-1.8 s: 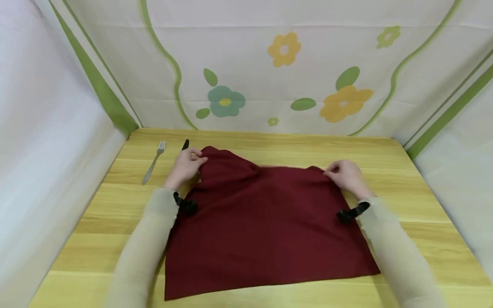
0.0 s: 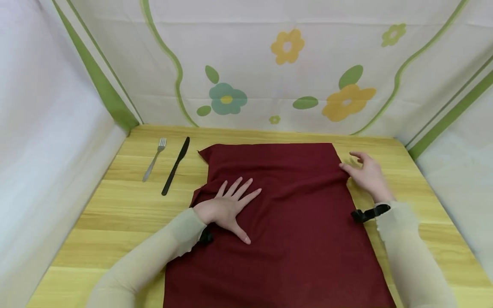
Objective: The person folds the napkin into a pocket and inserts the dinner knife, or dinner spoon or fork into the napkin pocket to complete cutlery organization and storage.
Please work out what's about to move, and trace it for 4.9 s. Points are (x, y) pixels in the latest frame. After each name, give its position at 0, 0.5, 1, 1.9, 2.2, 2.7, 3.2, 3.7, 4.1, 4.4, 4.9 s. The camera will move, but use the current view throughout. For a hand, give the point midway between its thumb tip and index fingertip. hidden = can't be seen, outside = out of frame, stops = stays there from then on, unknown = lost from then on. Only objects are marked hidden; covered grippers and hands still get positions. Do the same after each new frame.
dark red cloth napkin: (276, 224) (275, 222) (276, 216) (276, 216) (275, 216) (275, 220) (276, 220) (275, 214) stops
left hand: (255, 214) (242, 196) (233, 162) (213, 151) (227, 186) (212, 196) (227, 179) (226, 170) (254, 164) (247, 159) (233, 153)
right hand: (347, 156) (307, 185) unknown

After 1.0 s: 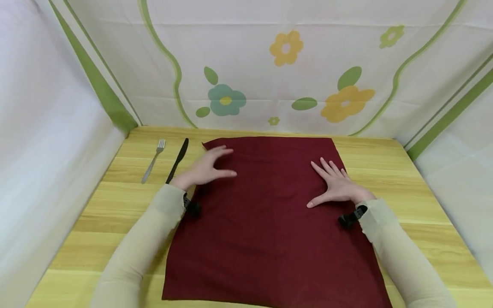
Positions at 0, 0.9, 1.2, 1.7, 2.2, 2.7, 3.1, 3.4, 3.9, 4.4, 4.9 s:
left hand: (233, 163) (212, 153) (226, 187) (212, 198) (226, 181) (225, 172) (253, 165) (246, 160) (232, 154) (218, 142) (210, 129)

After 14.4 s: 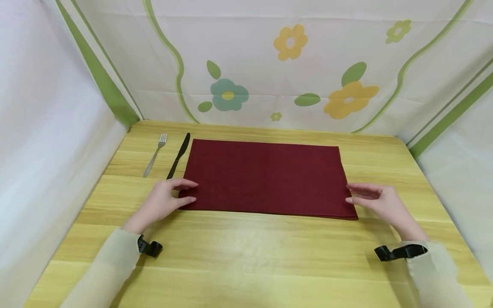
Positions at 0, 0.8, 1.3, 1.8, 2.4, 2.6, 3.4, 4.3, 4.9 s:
left hand: (194, 193) (187, 207) (186, 204) (189, 213) (192, 217) (199, 213) (291, 172) (329, 152) (329, 154)
right hand: (351, 194) (349, 216) (357, 209) (352, 218) (357, 224) (358, 220) (366, 213) (364, 216) (364, 217)

